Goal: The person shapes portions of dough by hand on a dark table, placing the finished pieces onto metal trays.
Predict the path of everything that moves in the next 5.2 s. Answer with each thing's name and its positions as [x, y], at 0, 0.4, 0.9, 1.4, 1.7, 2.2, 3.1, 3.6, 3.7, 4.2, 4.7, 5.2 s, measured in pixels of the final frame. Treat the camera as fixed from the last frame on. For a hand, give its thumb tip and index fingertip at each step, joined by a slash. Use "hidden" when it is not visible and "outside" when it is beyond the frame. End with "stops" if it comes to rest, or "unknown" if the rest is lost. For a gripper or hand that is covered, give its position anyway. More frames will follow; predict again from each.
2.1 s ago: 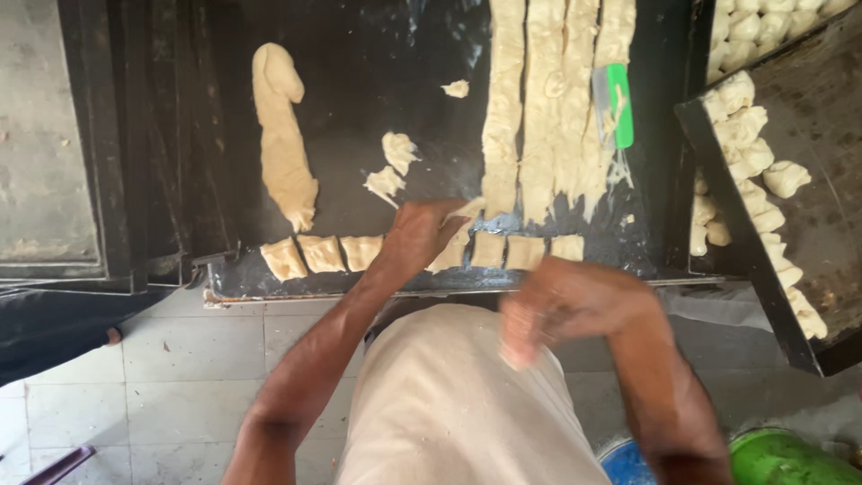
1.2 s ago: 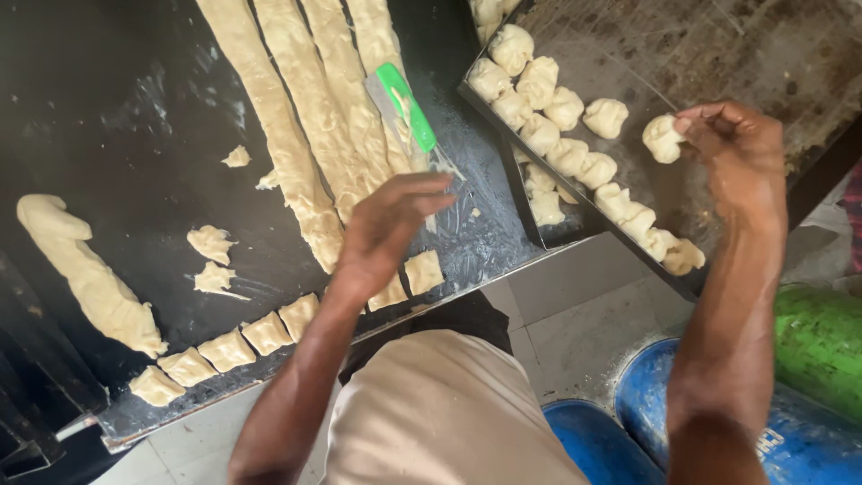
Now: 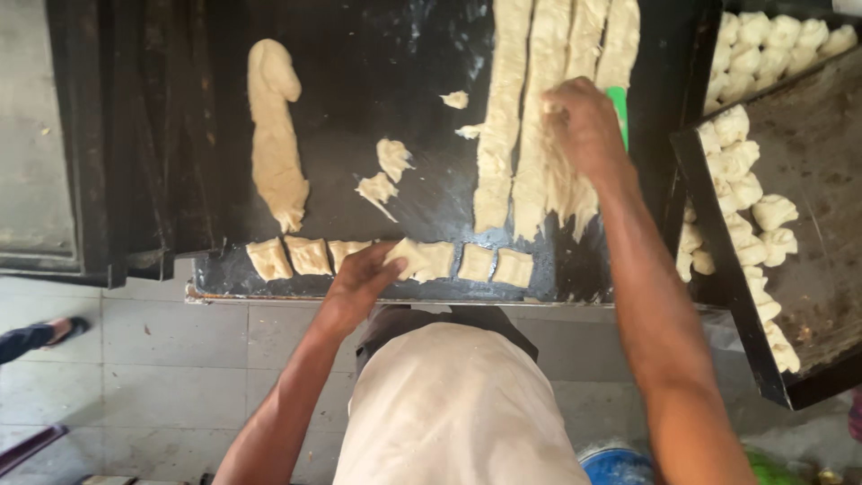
dough piece: [404, 256] [336, 253] [376, 238] [439, 243] [478, 225] [635, 283] [770, 291] stops
dough piece: [513, 267] [513, 267] [513, 267] [513, 267] [513, 267] [513, 267] [472, 269] [448, 271] [445, 267] [396, 281] [392, 266] [493, 266]
left hand: [406, 264]/[408, 249] [331, 259]/[336, 242] [374, 249]/[394, 226] [438, 260]/[444, 227] [480, 243]/[484, 215] [637, 290]/[669, 280] [467, 250]/[469, 240] [443, 274]/[450, 258] [440, 268]/[444, 254] [395, 285]/[414, 273] [383, 286]/[395, 251] [487, 264]/[496, 251]
right hand: [552, 113]/[549, 89] [412, 160]/[398, 142] [389, 255]/[373, 235] [452, 249]/[449, 234] [522, 261]/[519, 232] [659, 301]/[677, 279] [542, 263]/[543, 251] [525, 288]/[522, 271] [538, 308]/[533, 291] [405, 304]/[396, 284] [401, 272]/[401, 258] [501, 279]/[504, 258]

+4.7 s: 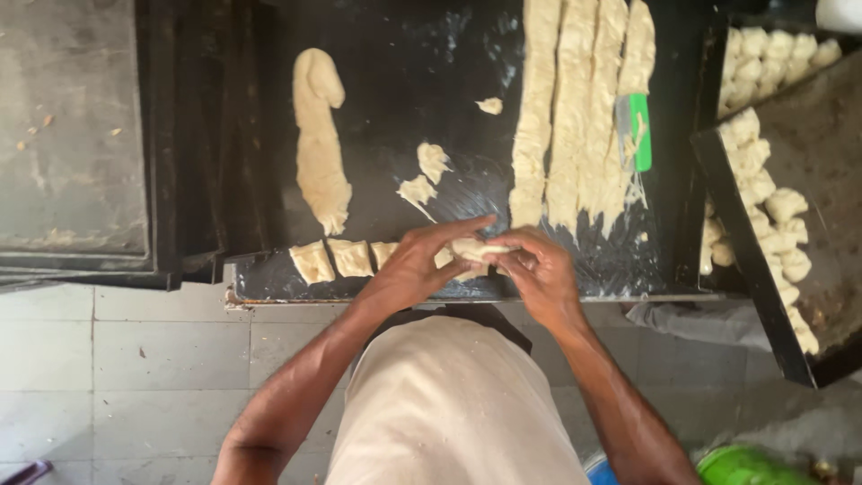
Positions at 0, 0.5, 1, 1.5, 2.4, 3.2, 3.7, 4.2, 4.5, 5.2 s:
dough piece: [478, 252] [564, 252] [815, 294] stops
dough piece: [527, 258] [527, 258] [527, 258] [534, 271] [513, 262] [568, 284] [664, 305] [825, 339] [825, 336] [824, 328]
dough piece: [483, 259] [483, 259] [483, 259] [483, 259] [483, 259] [483, 259] [483, 259] [483, 259] [466, 270] [354, 236]
left hand: [472, 271]/[484, 237] [557, 250]/[558, 241] [715, 263]/[744, 248] [522, 286]/[548, 269] [515, 269]/[510, 251] [573, 297]/[590, 269] [670, 301]/[686, 297] [592, 204]/[614, 189] [474, 297]/[490, 274] [346, 247]/[345, 227]
right hand: [491, 256]/[488, 244] [579, 261]/[580, 242] [826, 301]/[838, 295] [830, 266]/[820, 254] [573, 309]/[569, 294] [587, 292]/[590, 275] [682, 315]/[694, 298] [857, 337]/[850, 333] [783, 260]/[786, 249] [388, 219]/[384, 209]

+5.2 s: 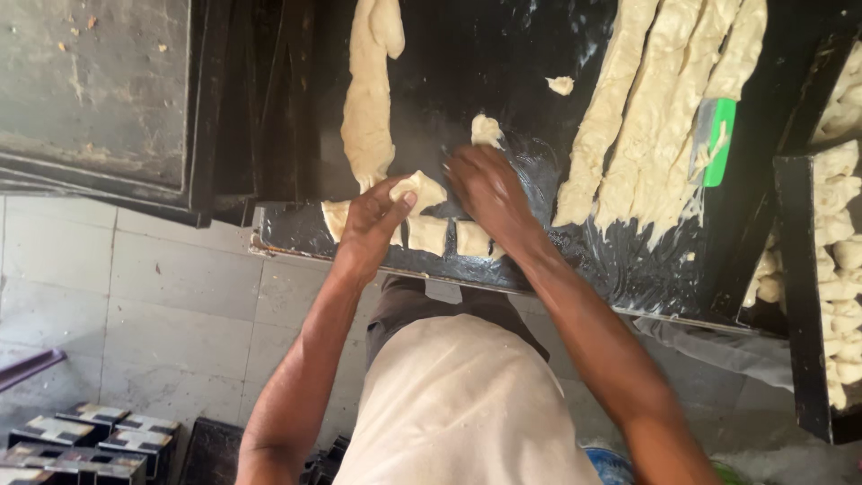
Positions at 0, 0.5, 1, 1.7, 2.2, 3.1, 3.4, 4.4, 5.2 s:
dough piece: [419, 191] [497, 225] [510, 231] [603, 274] [806, 378] hidden hidden hidden [861, 394]
dough piece: [473, 238] [473, 238] [473, 238] [473, 238] [473, 238] [465, 196] [441, 194] [481, 224] [618, 238]
left hand: [415, 200]/[415, 180] [486, 247]/[506, 196] [499, 255]/[521, 235] [606, 266]/[610, 256] [759, 338]/[795, 329] [459, 201]/[464, 188] [446, 202]/[443, 187] [468, 247]/[487, 224] [621, 244]/[621, 229]
right hand: [462, 181]/[461, 171] [504, 234]/[515, 210] [518, 255]/[537, 218] [633, 279]/[643, 257] [831, 393]/[837, 385] [521, 269]/[518, 245] [550, 160]/[549, 144] [492, 247]/[502, 229] [640, 256]/[643, 236]

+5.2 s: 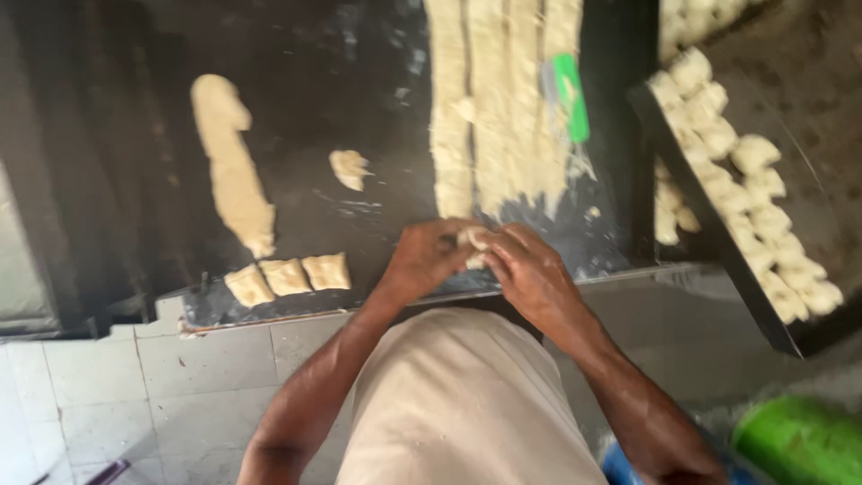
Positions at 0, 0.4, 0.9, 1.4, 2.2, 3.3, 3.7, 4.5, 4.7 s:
dough piece: [474, 245] [633, 184] [705, 70] stops
dough piece: [326, 272] [326, 272] [326, 272] [297, 255] [353, 286] [563, 242] [731, 117] [721, 103] [718, 100]
dough piece: [284, 276] [284, 276] [284, 276] [284, 276] [284, 276] [284, 276] [284, 276] [253, 266] [312, 268]
rounded dough scrap: [349, 168] [349, 168] [349, 168] [349, 168] [349, 168] [349, 168] [349, 168] [379, 257] [387, 279]
left hand: [473, 252]/[479, 234] [592, 221]/[630, 171] [337, 269]/[338, 240] [274, 270]/[274, 252] [329, 307]/[349, 281] [557, 245]/[578, 229] [468, 189]/[482, 163] [220, 281]/[232, 259] [292, 282]/[296, 262]
right hand: [484, 262]/[481, 242] [644, 196]/[653, 171] [748, 66]/[767, 31] [423, 162]/[414, 148] [337, 307]/[335, 283] [570, 252]/[575, 231] [756, 94]/[750, 103] [303, 212]/[305, 202] [353, 284]/[343, 274]

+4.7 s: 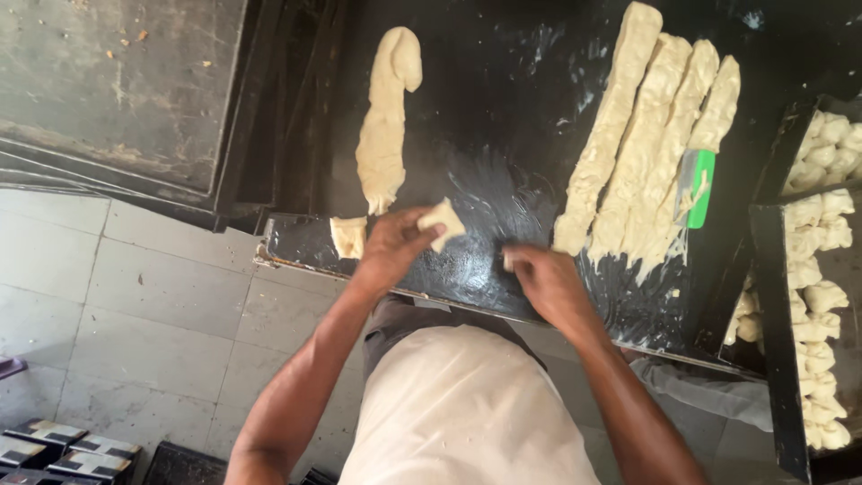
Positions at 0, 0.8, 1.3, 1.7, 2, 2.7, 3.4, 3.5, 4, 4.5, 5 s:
dough piece: [442, 224] [506, 242] [516, 237] [642, 263] [750, 284] [860, 231] stops
dough piece: [347, 237] [347, 237] [347, 237] [347, 237] [347, 237] [362, 234] [491, 267] [497, 264] [490, 288] [486, 266] [538, 256]
left hand: [442, 230]/[440, 213] [485, 268]/[509, 249] [523, 240]/[530, 221] [656, 257]/[659, 256] [696, 273]/[740, 259] [394, 255]/[405, 230] [486, 267]/[492, 257] [495, 260]/[502, 251] [476, 297]/[500, 253] [475, 290]/[494, 255] [541, 264]/[544, 242]
right hand: [508, 253]/[501, 241] [497, 271]/[519, 233] [589, 313]/[580, 288] [645, 291]/[654, 269] [795, 283]/[773, 268] [836, 268]/[859, 260] [599, 260]/[599, 242] [593, 283]/[590, 263] [495, 283]/[510, 256] [499, 281]/[511, 248] [598, 269]/[582, 253]

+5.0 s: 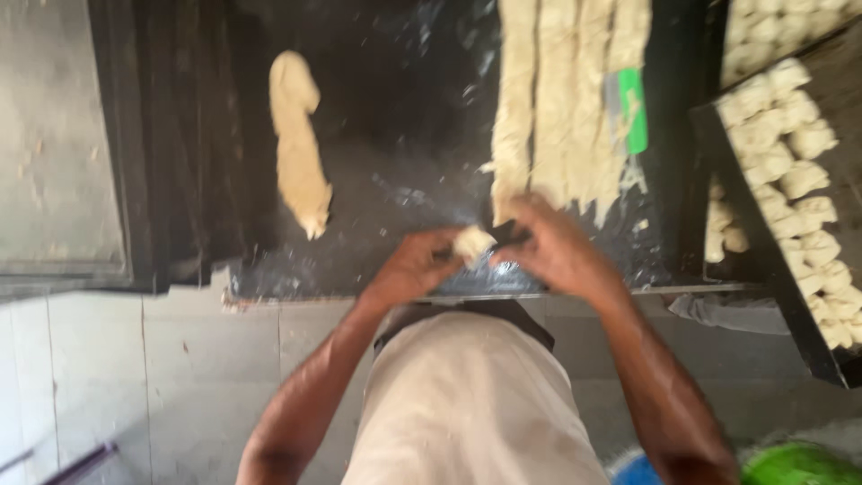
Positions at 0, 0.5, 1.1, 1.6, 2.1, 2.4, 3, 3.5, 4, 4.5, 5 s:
dough piece: [473, 244] [651, 234] hidden hidden [831, 150] [831, 150] [831, 150] [831, 150] hidden hidden hidden
long dough strip: [515, 97] [515, 97] [515, 97] [502, 85] [518, 154] [578, 235] [501, 242] [508, 243] [457, 257] [410, 241] [431, 247]
left hand: [466, 254]/[469, 230] [635, 237]/[667, 212] [381, 228]/[386, 219] [327, 352]/[331, 335] [496, 212]/[474, 104] [467, 239]/[462, 183] [593, 253]/[609, 214] [466, 269]/[452, 234] [368, 296]/[361, 243] [288, 286]/[282, 247] [268, 296]/[246, 253]
right hand: [508, 249]/[494, 236] [667, 238]/[676, 219] [838, 120]/[853, 108] outside [510, 156]/[525, 96] [681, 306]/[642, 263] [630, 254]/[621, 227] [547, 296]/[587, 230] [420, 306]/[458, 234] [303, 326]/[329, 250] [255, 343]/[259, 278]

